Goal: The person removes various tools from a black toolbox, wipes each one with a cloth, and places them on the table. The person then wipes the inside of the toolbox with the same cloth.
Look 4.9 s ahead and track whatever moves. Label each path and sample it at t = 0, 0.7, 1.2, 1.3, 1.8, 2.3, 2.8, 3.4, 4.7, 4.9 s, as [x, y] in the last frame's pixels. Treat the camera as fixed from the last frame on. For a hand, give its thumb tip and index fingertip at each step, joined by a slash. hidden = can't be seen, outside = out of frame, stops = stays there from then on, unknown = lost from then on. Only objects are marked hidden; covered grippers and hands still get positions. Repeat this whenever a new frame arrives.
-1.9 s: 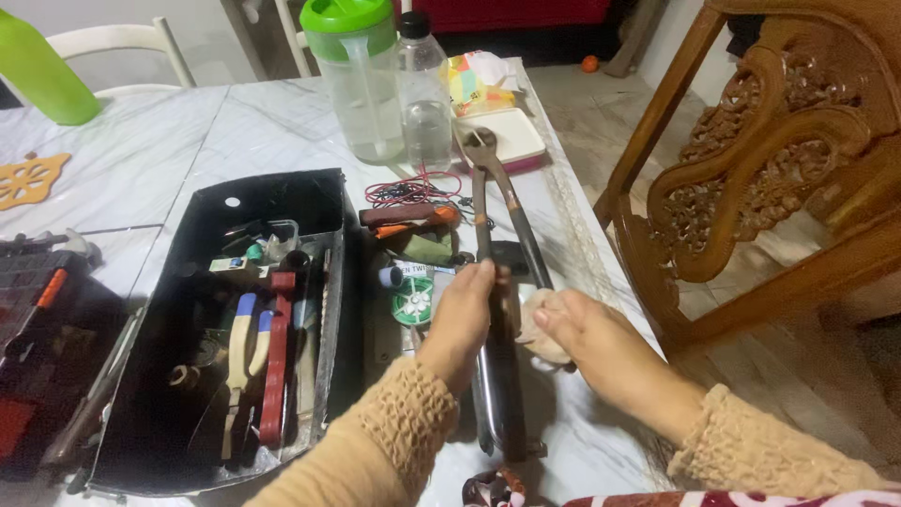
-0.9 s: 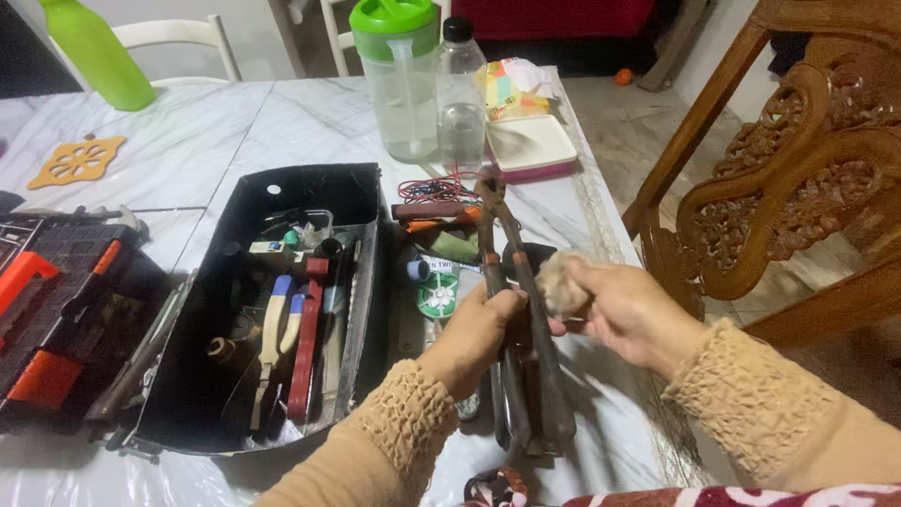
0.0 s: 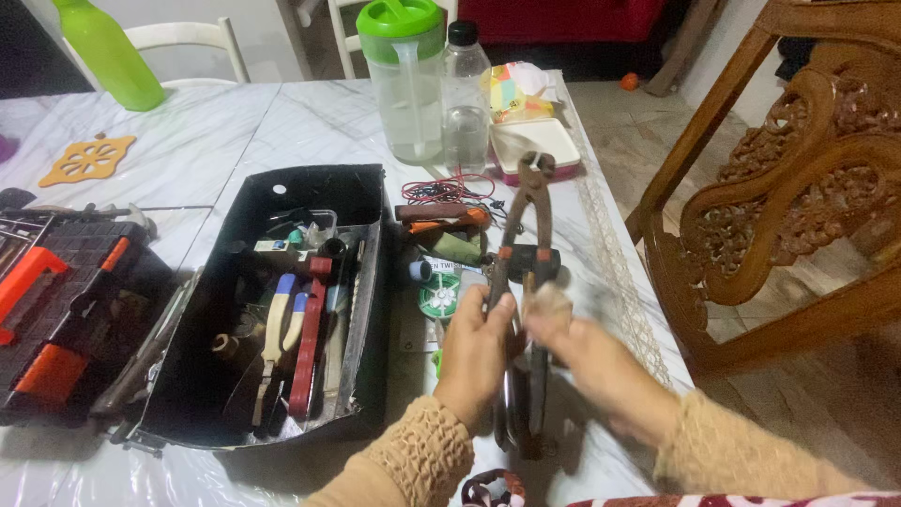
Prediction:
long black-handled pincers: [524, 258] [523, 271] [516, 275] [522, 261] [523, 254] [522, 275] [517, 301] [504, 318] stops
dirty white cloth: [548, 307] [524, 222] [532, 233] [552, 200] [570, 172] [558, 317] [547, 339] hidden [197, 171] [214, 144]
blue and cream pliers: [277, 338] [277, 338] [277, 338] [277, 338] [277, 338] [277, 338] [277, 338] [277, 338] [187, 288] [177, 305]
left hand: [508, 300]/[514, 305] [465, 267]/[516, 287] [464, 272]/[501, 293] [484, 276]/[510, 287] [489, 289]/[509, 290] [492, 303]/[508, 310] [505, 343]/[499, 343] [436, 280]/[447, 266] [176, 238]/[175, 245] [112, 243]/[154, 250]
right hand: [540, 326]/[526, 346] [534, 237]/[529, 228] [551, 214]/[532, 206] [565, 193]/[552, 188] [567, 177]/[551, 164] [558, 290]/[539, 304] [535, 326]/[536, 337] [511, 372]/[511, 362] [201, 161]/[193, 157] [197, 114]/[182, 111]

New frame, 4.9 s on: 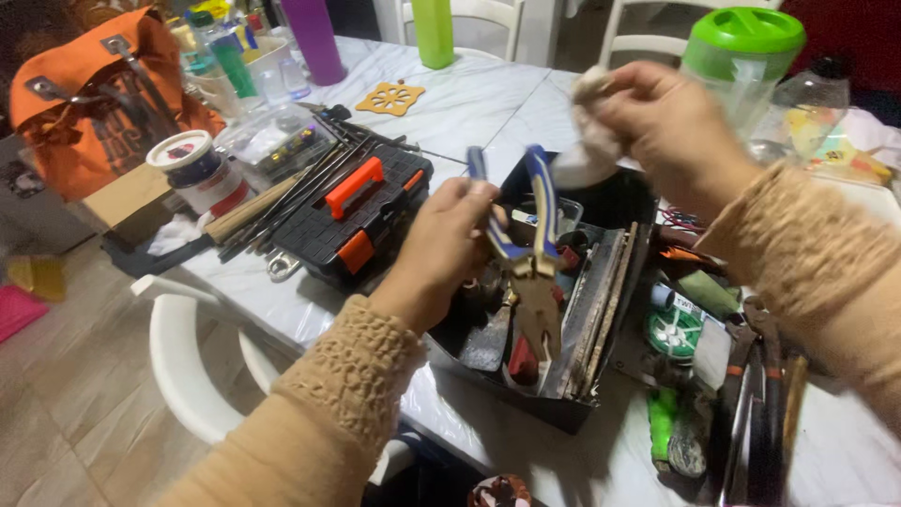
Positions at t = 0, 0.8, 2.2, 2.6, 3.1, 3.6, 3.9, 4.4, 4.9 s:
dirty white cloth: [591, 127] [609, 189] [700, 156] [766, 225] [884, 189] [828, 256] [735, 217] [838, 198] [820, 384]
blue and cream pliers: [524, 253] [547, 260] [722, 282] [745, 238] [765, 234] [698, 253] [763, 287] [809, 290] [794, 350]
left hand: [486, 186]/[500, 200] [517, 194]/[530, 217] [703, 168]/[719, 232] [737, 268]/[745, 241] [698, 248]/[703, 252] [673, 257]/[689, 265] [731, 285]/[734, 280] [757, 303]/[766, 301] [745, 363]/[766, 365]
right hand: [594, 98]/[581, 92] [601, 157]/[589, 154] [716, 154]/[707, 144] [795, 176]/[765, 173] [859, 197]/[855, 180] [876, 254]/[864, 234] [741, 225]/[752, 220] [829, 187]/[827, 178] [825, 325]/[777, 335]

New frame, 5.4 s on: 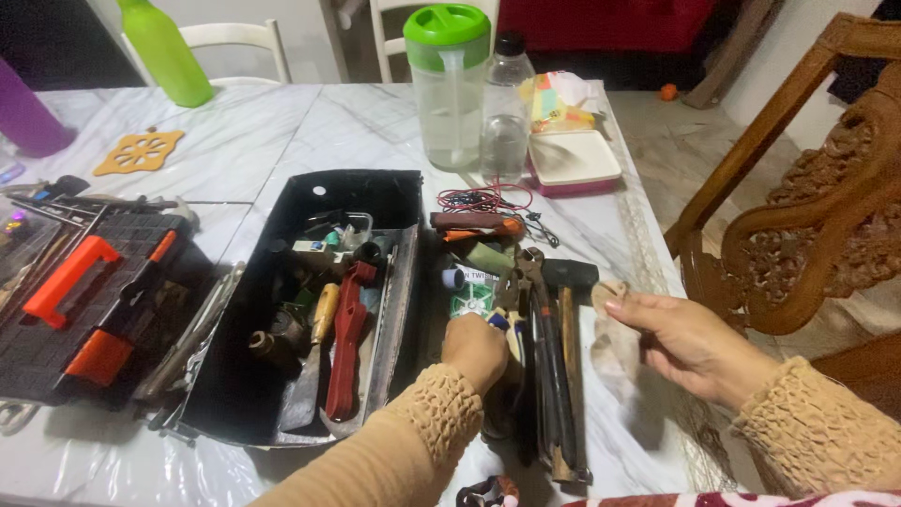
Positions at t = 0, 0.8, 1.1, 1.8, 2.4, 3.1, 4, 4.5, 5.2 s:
dirty white cloth: [615, 338] [500, 287] [480, 271] [361, 254] [525, 240] [441, 287] [540, 301] [507, 294] [389, 239]
blue and cream pliers: [508, 321] [467, 365] stops
red plastic wrench: [346, 338] [347, 300] [320, 286] [345, 273] [424, 228] [437, 286] [490, 306] [467, 339] [467, 339]
wooden-handled putty knife: [314, 349] [314, 349] [314, 349] [314, 349] [314, 349] [314, 349] [314, 349] [331, 305] [344, 222]
left hand: [496, 330]/[483, 337] [353, 333]/[333, 312] [332, 310]/[322, 316] [351, 272]/[375, 250] [427, 266]/[397, 223] [405, 257]/[450, 273] [502, 326]/[481, 311] [339, 329]/[322, 326] [357, 216]/[361, 220]
right hand: [618, 307]/[607, 311] [503, 268]/[495, 264] [481, 244]/[480, 238] [369, 272]/[372, 263] [506, 197]/[501, 196] [444, 303]/[441, 293] [526, 267]/[517, 273] [497, 258]/[491, 261] [378, 203]/[366, 194]

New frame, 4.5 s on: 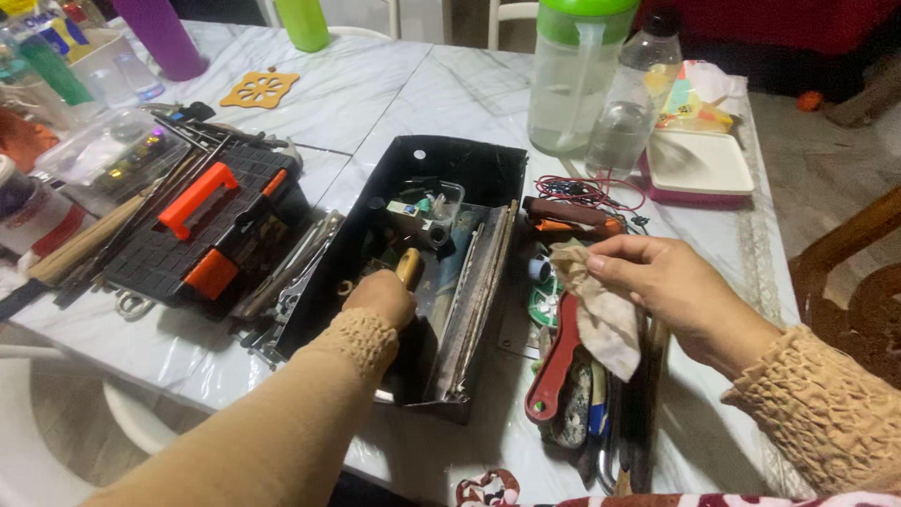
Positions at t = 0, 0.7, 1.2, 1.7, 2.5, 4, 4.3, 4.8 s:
dirty white cloth: [597, 303] [491, 226] [620, 133] [549, 317] [720, 263] [580, 277] [585, 272] [593, 253]
wooden-handled putty knife: [404, 277] [446, 202] [569, 195] [560, 250] [601, 318] [599, 369] stops
blue-handled claw hammer: [443, 303] [443, 303] [443, 303] [443, 303] [443, 303] [442, 270] [450, 258] [439, 183]
left hand: [408, 302]/[391, 296] [459, 196]/[458, 201] [559, 209]/[572, 212] [541, 263]/[552, 249] [600, 325]/[582, 308] [445, 299]/[422, 300] [455, 286]/[444, 289] [442, 213]/[443, 213]
right hand: [594, 263]/[584, 264] [488, 187]/[475, 175] [622, 58]/[569, 76] [578, 349]/[543, 322] [753, 234]/[729, 241] [582, 279]/[572, 272] [586, 273]/[575, 263] [599, 252]/[582, 243]

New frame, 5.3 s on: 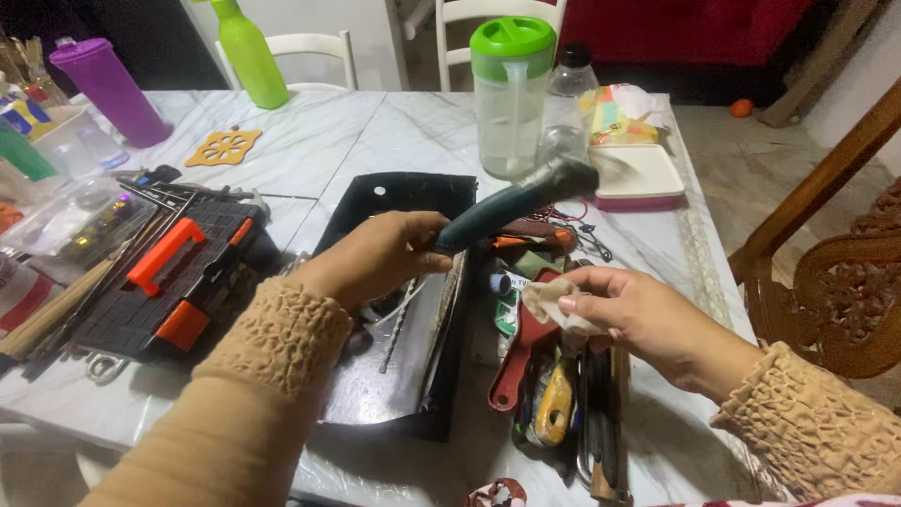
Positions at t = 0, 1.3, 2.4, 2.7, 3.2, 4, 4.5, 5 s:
dirty white cloth: [559, 304] [643, 198] [594, 144] [562, 193] [492, 373] [514, 229] [532, 316] [583, 198]
blue-handled claw hammer: [472, 228] [542, 304] [545, 285] [521, 285] [504, 262] [530, 292] [483, 271] [493, 297]
left hand: [450, 264]/[453, 239] [538, 226]/[567, 239] [542, 186]/[564, 215] [503, 182]/[560, 229] [502, 190]/[546, 213] [488, 210]/[529, 206] [445, 193]/[473, 194] [465, 197]/[509, 208]
right hand: [564, 300]/[548, 297] [640, 190]/[622, 178] [586, 132]/[576, 121] [570, 178]/[551, 170] [506, 388]/[484, 381] [516, 237]/[508, 234] [523, 311]/[498, 301] [588, 164]/[574, 162]

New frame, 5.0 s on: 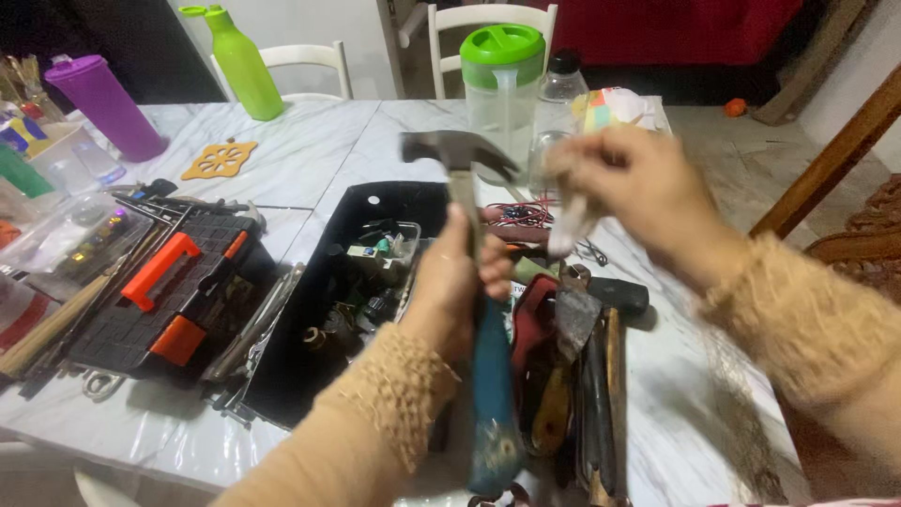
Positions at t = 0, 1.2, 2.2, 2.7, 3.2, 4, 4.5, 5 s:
dirty white cloth: [570, 204] [627, 203] [624, 293] [572, 367] [631, 331] [579, 309] [584, 317] [597, 332]
blue-handled claw hammer: [481, 303] [551, 270] [543, 255] [541, 328] [554, 355] stops
left hand: [455, 204]/[499, 214] [568, 258]/[551, 267] [558, 238]/[574, 250] [546, 243]/[570, 261] [567, 293]/[557, 282] [419, 293]/[421, 285] [449, 336]/[436, 334] [450, 329]/[430, 304]
right hand: [574, 171]/[561, 169] [604, 176]/[597, 180] [614, 275]/[606, 281] [572, 340]/[570, 341] [647, 313]/[633, 310] [600, 306]/[598, 297] [606, 322]/[602, 309] [620, 334]/[613, 322]

